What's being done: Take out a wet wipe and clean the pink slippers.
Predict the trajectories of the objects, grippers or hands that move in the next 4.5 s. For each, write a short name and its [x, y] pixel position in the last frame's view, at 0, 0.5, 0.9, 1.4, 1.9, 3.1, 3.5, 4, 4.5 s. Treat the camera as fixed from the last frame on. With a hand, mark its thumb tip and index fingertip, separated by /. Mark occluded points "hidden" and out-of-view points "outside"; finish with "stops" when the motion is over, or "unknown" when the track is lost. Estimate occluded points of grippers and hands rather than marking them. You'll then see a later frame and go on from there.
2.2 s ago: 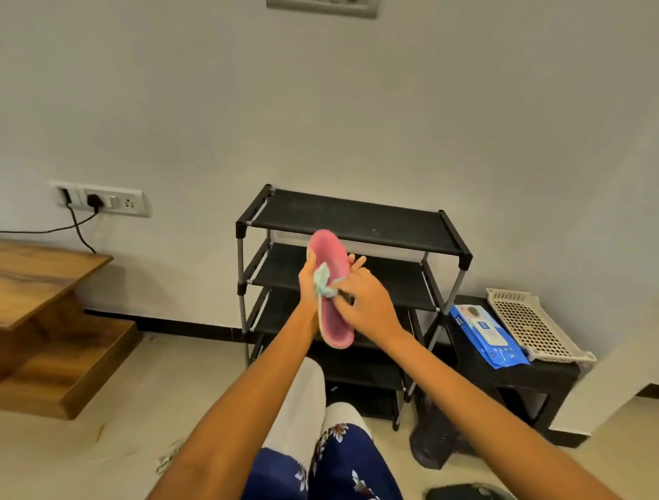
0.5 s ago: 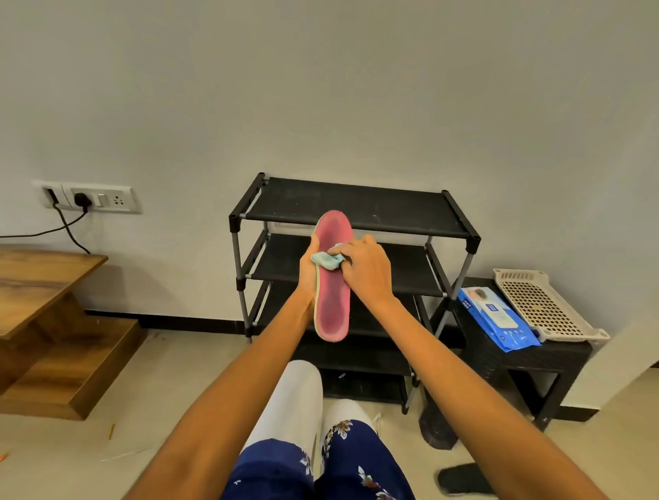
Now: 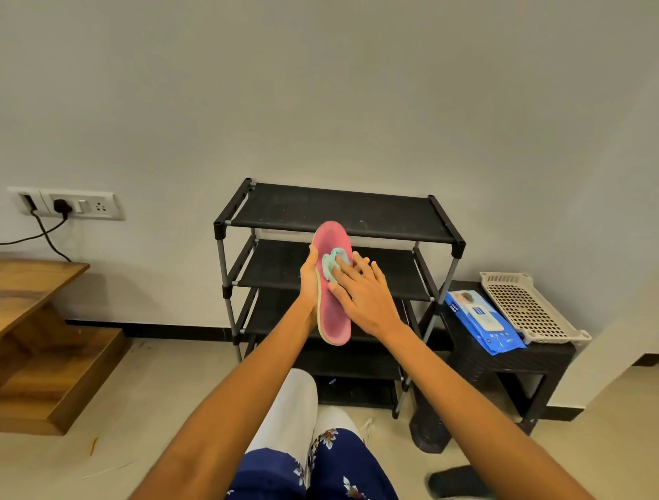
pink insole: hidden [333, 261] [338, 238] [326, 245] [333, 240] [315, 242] [307, 245] [314, 247] [342, 254]
crumpled light blue wet wipe: [334, 264] [326, 286] [333, 263] [326, 277] [329, 255] [312, 262] [308, 272] [328, 272] [344, 263]
right hand: [331, 282]/[329, 260] [332, 305]/[321, 286] [332, 281]/[328, 266] [333, 292]/[322, 278] [331, 258]/[336, 259] [312, 264]/[316, 267] [309, 275]/[314, 274] [330, 274]/[332, 276] [347, 266]/[347, 271]

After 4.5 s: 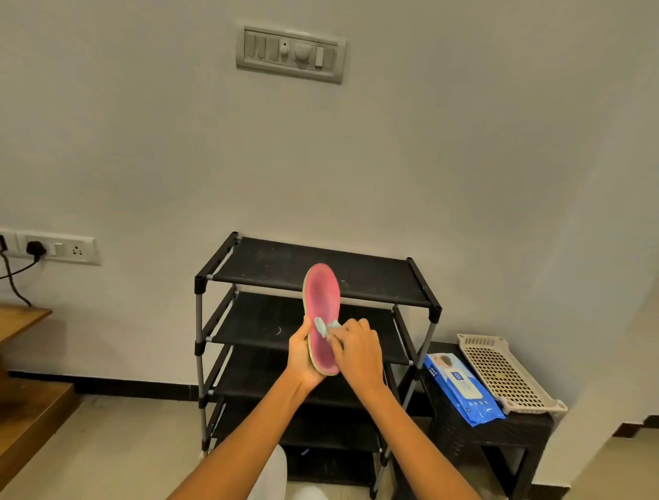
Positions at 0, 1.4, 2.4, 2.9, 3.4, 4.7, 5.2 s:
pink insole: [322, 316] [330, 350] [327, 360] [319, 344] [320, 353] [318, 342] [322, 340]
crumpled light blue wet wipe: [324, 327] [325, 340] [316, 339] [319, 314] [331, 287] [327, 304] [328, 344]
left hand: [313, 319]/[335, 323] [319, 327]/[344, 336] [328, 339]/[344, 339] [312, 309]/[335, 317] [318, 303]/[330, 298] [309, 295]/[330, 308] [302, 304]/[337, 315]
right hand: [327, 330]/[326, 335] [332, 349]/[324, 334] [326, 343]/[321, 338] [319, 327]/[314, 321] [335, 300]/[335, 292] [322, 312]/[324, 312] [325, 355]/[327, 340]

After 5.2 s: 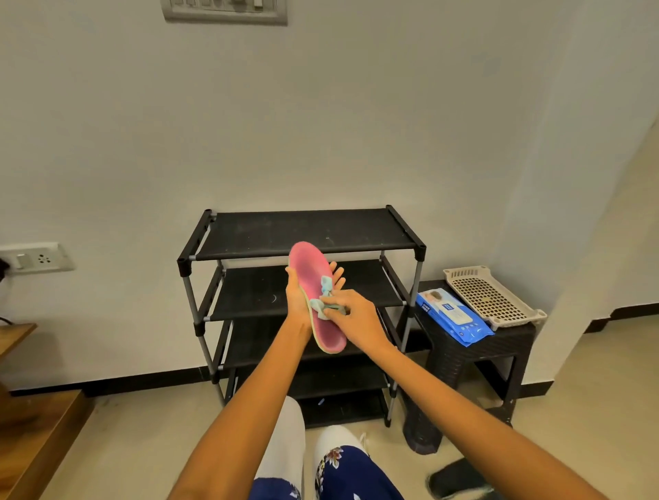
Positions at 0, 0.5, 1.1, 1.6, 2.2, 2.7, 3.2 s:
pink insole: [316, 295] [306, 264] [297, 264] [300, 256] [301, 258] [306, 257] [313, 264]
crumpled light blue wet wipe: [322, 297] [310, 296] [318, 297] [315, 299] [307, 305] [310, 299] [319, 308]
left hand: [291, 264]/[326, 269] [300, 263]/[328, 265] [296, 268]/[320, 270] [303, 266]/[321, 267] [303, 268]/[319, 269] [308, 271]/[322, 278] [312, 278]/[330, 282]
right hand: [322, 307]/[321, 294] [316, 302]/[310, 294] [318, 301]/[317, 309] [316, 303]/[313, 312] [312, 306]/[311, 305] [311, 306]/[307, 303] [320, 314]/[317, 310]

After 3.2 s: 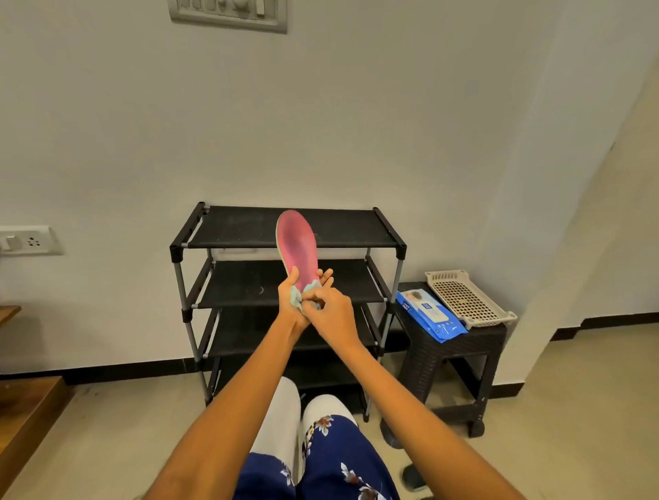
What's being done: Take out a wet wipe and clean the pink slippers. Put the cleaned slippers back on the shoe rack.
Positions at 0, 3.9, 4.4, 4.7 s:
crumpled light blue wet wipe: [303, 295] [461, 329] [438, 311] [440, 316]
blue wet wipes pack: [430, 314] [427, 313] [420, 291] [420, 291]
left hand: [298, 268]/[316, 274] [444, 349]/[442, 337] [428, 316]/[423, 311] [427, 321]/[429, 303]
right hand: [303, 301]/[301, 296] [462, 334]/[463, 330] [447, 317]/[443, 313] [440, 329]/[438, 323]

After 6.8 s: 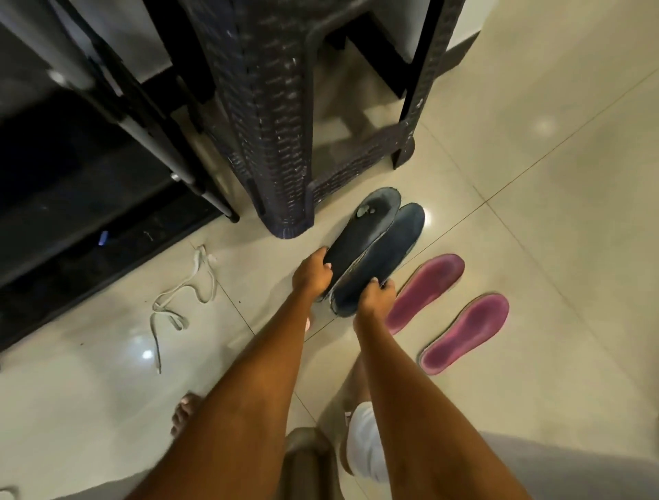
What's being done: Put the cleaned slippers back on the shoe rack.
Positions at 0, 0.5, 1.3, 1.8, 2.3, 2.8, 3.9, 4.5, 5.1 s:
pink insole: [465, 333] [465, 333] hidden hidden hidden hidden [472, 339] [457, 329] [410, 290]
pink insole: [423, 292] [423, 292] hidden hidden hidden hidden [441, 297] [427, 299] [345, 286]
black insole with worn patches: [355, 237] [165, 343] hidden hidden hidden hidden hidden hidden hidden
dark blue-grey insole: [378, 259] [268, 330] hidden hidden hidden hidden hidden hidden hidden
left hand: [326, 261]/[321, 244] [161, 389]/[179, 361] unknown
right hand: [372, 282]/[370, 279] [286, 385]/[281, 360] unknown

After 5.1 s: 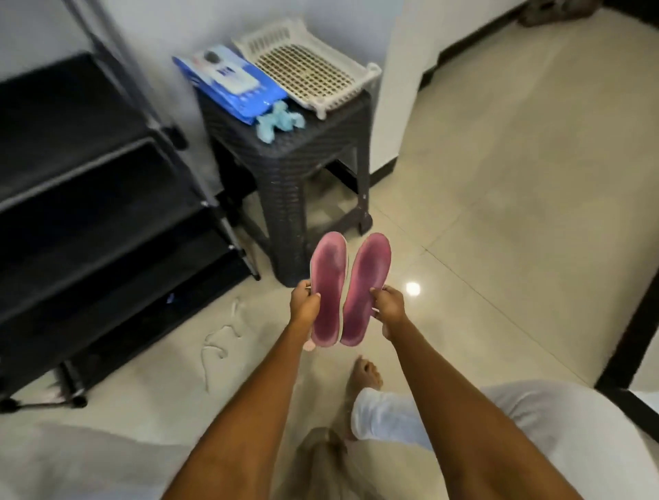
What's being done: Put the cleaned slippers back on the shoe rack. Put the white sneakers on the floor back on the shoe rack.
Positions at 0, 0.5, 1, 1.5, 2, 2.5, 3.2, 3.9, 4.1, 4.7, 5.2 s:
pink insole: [364, 288] [194, 265] outside outside outside outside outside outside outside hidden hidden
pink insole: [327, 289] [132, 259] outside outside outside outside outside outside outside outside hidden
left hand: [315, 299]/[318, 289] [94, 244]/[108, 243] outside outside outside outside outside outside outside outside outside
right hand: [372, 295]/[366, 293] [213, 267]/[196, 270] outside [3, 130]/[14, 123] [7, 146]/[22, 132] outside outside outside outside outside outside

